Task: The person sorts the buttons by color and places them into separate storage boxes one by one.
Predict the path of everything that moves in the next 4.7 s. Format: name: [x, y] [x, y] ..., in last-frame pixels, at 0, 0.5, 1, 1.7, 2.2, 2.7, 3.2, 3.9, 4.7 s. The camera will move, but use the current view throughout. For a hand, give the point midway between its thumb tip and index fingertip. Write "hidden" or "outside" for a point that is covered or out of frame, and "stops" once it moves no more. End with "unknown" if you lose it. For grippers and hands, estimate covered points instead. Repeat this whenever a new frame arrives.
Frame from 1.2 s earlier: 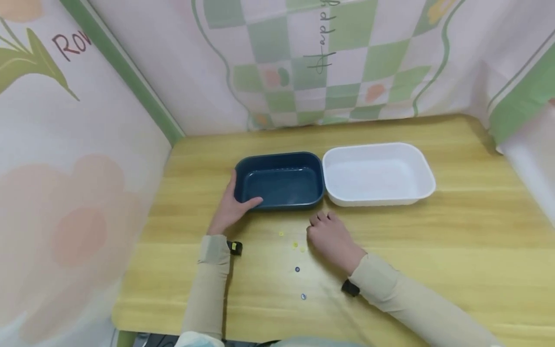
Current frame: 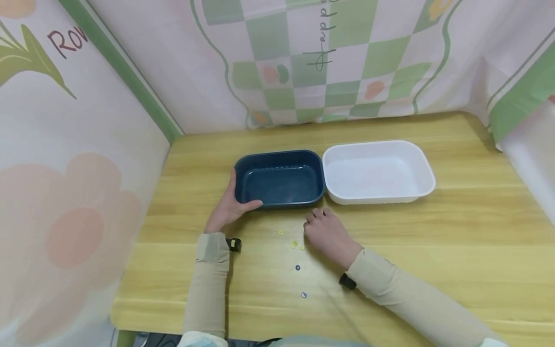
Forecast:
small yellow button: hidden hidden [304, 221] [300, 201] [300, 190] [296, 180] [296, 176] [293, 173] [291, 172]
right hand: [325, 230] [325, 230] [317, 221] [313, 203] [313, 191] [310, 181] [309, 177] [307, 174] [304, 174]

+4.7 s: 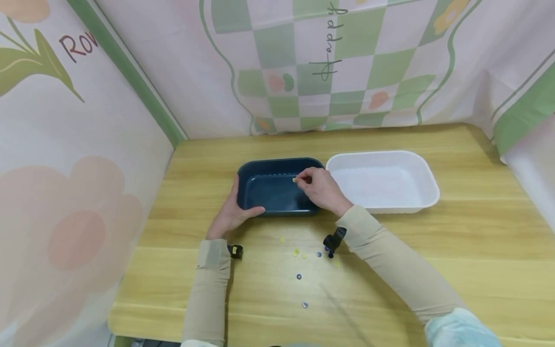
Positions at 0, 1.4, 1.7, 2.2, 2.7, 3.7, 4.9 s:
small yellow button: [294, 179] [293, 195] stops
right hand: [307, 181] [306, 181] [306, 182] [307, 189] [307, 200] [308, 234] [311, 250]

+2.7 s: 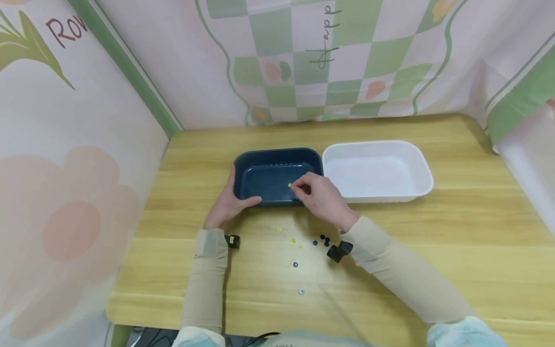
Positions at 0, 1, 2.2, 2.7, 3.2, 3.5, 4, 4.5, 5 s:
right hand: [304, 190] [305, 224] [308, 240] stops

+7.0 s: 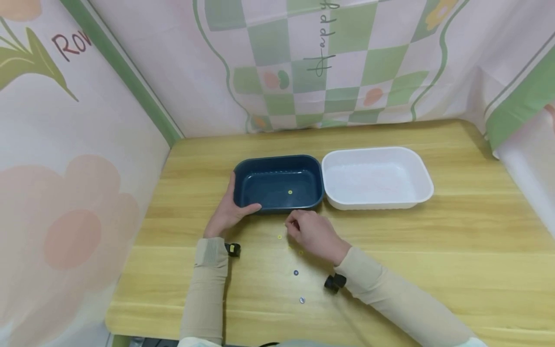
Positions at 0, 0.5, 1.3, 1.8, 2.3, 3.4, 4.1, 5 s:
small yellow button: [284, 227] [284, 217] [285, 207] [285, 196] [287, 187] [288, 179] [289, 193] [289, 193]
right hand: [298, 227] [298, 219] [299, 208] [299, 198] [300, 190] [301, 179] [305, 179] [298, 195]

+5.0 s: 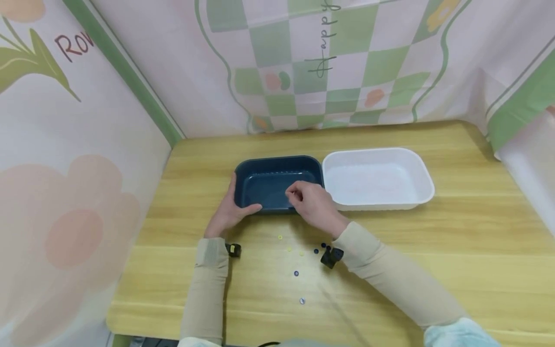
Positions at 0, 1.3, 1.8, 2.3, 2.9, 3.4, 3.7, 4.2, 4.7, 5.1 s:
small yellow button: [280, 237] hidden hidden hidden hidden hidden hidden hidden hidden [275, 218]
right hand: [298, 196] [283, 228] [285, 241] [289, 243] [295, 237] [289, 237] [290, 237] [294, 235] [295, 232] [289, 220]

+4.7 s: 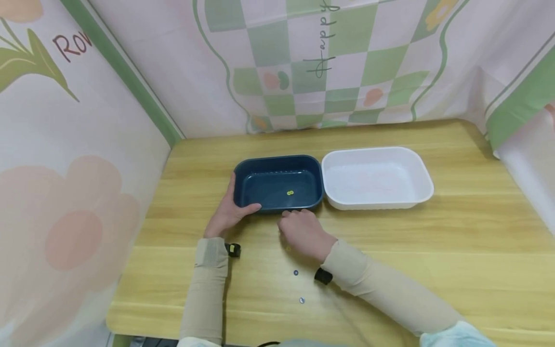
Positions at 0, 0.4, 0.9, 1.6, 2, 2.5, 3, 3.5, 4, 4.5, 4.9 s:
small yellow button: hidden [275, 218] [281, 202] [287, 183] [291, 173] [293, 168] [294, 166] [295, 166] [293, 185] stops
right hand: [296, 232] [290, 220] [295, 204] [300, 184] [303, 177] [306, 171] [307, 167] [307, 168] [307, 168] [308, 168] [309, 173]

